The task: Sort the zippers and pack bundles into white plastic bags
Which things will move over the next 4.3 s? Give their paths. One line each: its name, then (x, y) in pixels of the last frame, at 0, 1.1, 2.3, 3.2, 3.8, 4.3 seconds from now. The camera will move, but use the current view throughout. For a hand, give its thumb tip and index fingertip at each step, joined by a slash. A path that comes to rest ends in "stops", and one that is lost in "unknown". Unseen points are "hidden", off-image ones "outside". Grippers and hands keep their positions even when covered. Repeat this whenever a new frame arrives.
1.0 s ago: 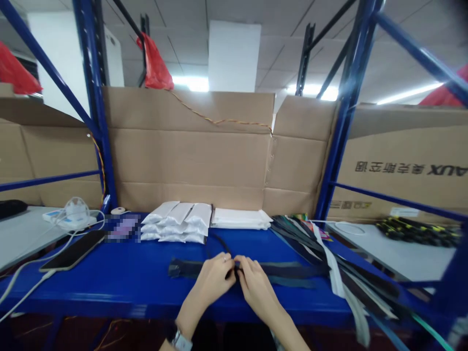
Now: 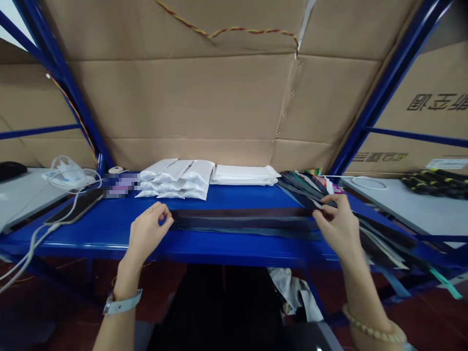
bundle of dark zippers: (245, 224) (236, 205) (224, 174) (254, 173) (254, 164) (238, 168)
white plastic bag: hidden hidden hidden (236, 169) (230, 143) (208, 151)
left hand: (168, 216)/(165, 220) (229, 217)/(230, 209) (226, 168)/(228, 165) (235, 185)/(233, 180) (233, 166)/(226, 162) (212, 155)/(211, 151)
right hand: (315, 212)/(324, 204) (252, 208)/(245, 206) (234, 186)/(230, 185) (261, 180)/(260, 177) (252, 164)/(254, 167) (233, 168)/(233, 170)

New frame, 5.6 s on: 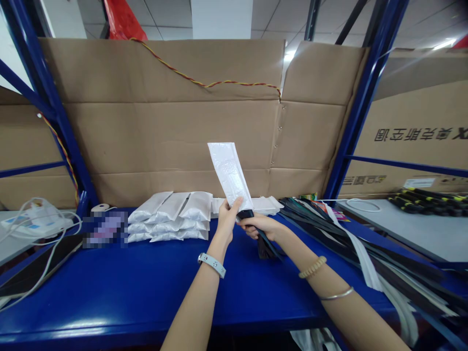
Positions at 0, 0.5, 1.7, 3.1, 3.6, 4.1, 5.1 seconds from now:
bundle of dark zippers: (260, 236) (242, 218) (249, 221) (251, 204) (259, 206) (244, 203) hidden
white plastic bag: (230, 177) (198, 176) (216, 189) (216, 193) (224, 195) (215, 196) (222, 193)
left hand: (241, 199)/(239, 197) (218, 191)/(217, 190) (232, 197)/(227, 192) (230, 193)/(228, 187) (246, 199)/(237, 190) (232, 195)/(228, 191) (244, 200)/(233, 191)
right hand: (238, 226)/(246, 228) (239, 235)/(234, 223) (239, 230)/(240, 229) (248, 210)/(245, 199) (252, 205)/(250, 208) (250, 202)/(248, 203) (254, 203)/(254, 196)

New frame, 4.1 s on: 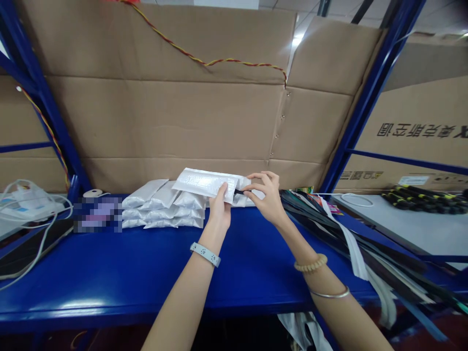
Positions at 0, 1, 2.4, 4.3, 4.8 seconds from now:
white plastic bag: (211, 184) (219, 182) (195, 179) (193, 184) (193, 184)
left hand: (228, 184)/(225, 180) (240, 189)/(230, 180) unknown
right hand: (247, 192)/(244, 193) (250, 193)/(251, 186) (211, 174)/(207, 150) (322, 217)/(323, 215) (330, 207)/(335, 211)

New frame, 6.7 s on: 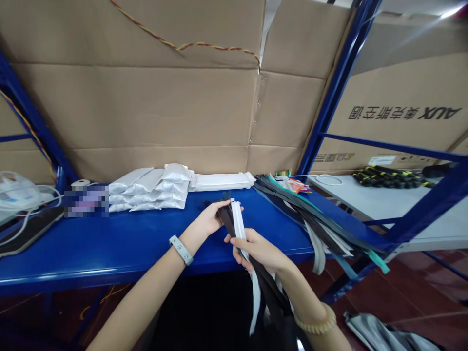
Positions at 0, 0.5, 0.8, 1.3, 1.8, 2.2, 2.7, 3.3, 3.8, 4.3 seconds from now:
bunch of mixed-color zippers: (252, 261) (247, 261) (226, 255) (223, 259) (224, 259) (220, 257) (221, 257) (222, 255) (237, 251) (238, 255)
white zipper: (249, 263) (234, 256) (224, 262) (228, 265) (262, 297) (270, 279) (265, 273) stops
left hand: (232, 201)/(236, 202) (238, 208)/(239, 202) (248, 221)/(248, 219) (249, 226)/(253, 223) (245, 219)/(249, 216) (246, 212)/(248, 226) (247, 214)/(248, 226) (249, 216)/(251, 215) (242, 207)/(247, 219) (253, 224)/(248, 242)
right hand: (231, 239)/(226, 241) (241, 228)/(232, 226) (249, 216)/(240, 216) (250, 213)/(251, 222) (265, 205)/(262, 213) (254, 211)/(259, 218) (252, 211)/(263, 222) (255, 209)/(258, 216) (262, 207)/(261, 208) (258, 208)/(266, 221)

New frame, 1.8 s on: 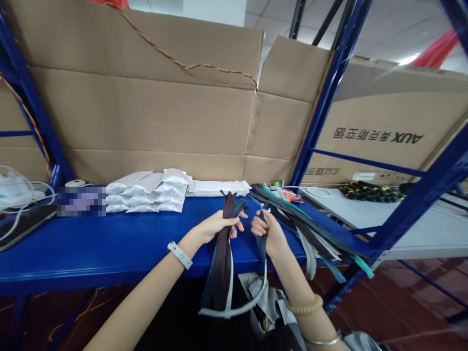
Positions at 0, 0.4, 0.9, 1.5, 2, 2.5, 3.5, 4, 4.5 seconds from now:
bunch of mixed-color zippers: (222, 258) (219, 257) (219, 257) (221, 255) (236, 251) (238, 255) (214, 258) (208, 253) (298, 169)
white zipper: (257, 297) (266, 278) (260, 273) (260, 271) (258, 268) (260, 270) (233, 259) (222, 272) (288, 199)
left hand: (243, 220)/(246, 218) (244, 213)/(246, 227) (245, 215)/(246, 228) (247, 217)/(248, 217) (241, 208)/(245, 220) (251, 224)/(246, 242) (235, 229)/(237, 216) (229, 257)/(229, 244) (224, 296)/(228, 299)
right hand: (262, 208)/(259, 216) (251, 213)/(256, 221) (249, 214)/(260, 225) (252, 211)/(255, 219) (258, 210)/(258, 211) (256, 211)/(263, 223) (220, 209)/(215, 213) (218, 212)/(223, 221) (343, 94)/(329, 118)

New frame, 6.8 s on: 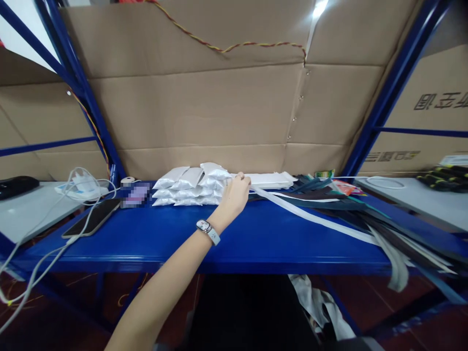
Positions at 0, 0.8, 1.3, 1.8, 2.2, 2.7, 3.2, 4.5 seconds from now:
white zipper: (314, 218) (304, 232) (309, 233) (306, 233) (240, 217) (244, 238) (227, 242) (210, 243)
left hand: (249, 185)/(251, 188) (243, 224)/(243, 231) (272, 246)/(265, 249) (256, 231)/(253, 240) (171, 203)/(169, 207) (250, 231)/(249, 237) (274, 253)/(281, 255) (256, 241)/(253, 253)

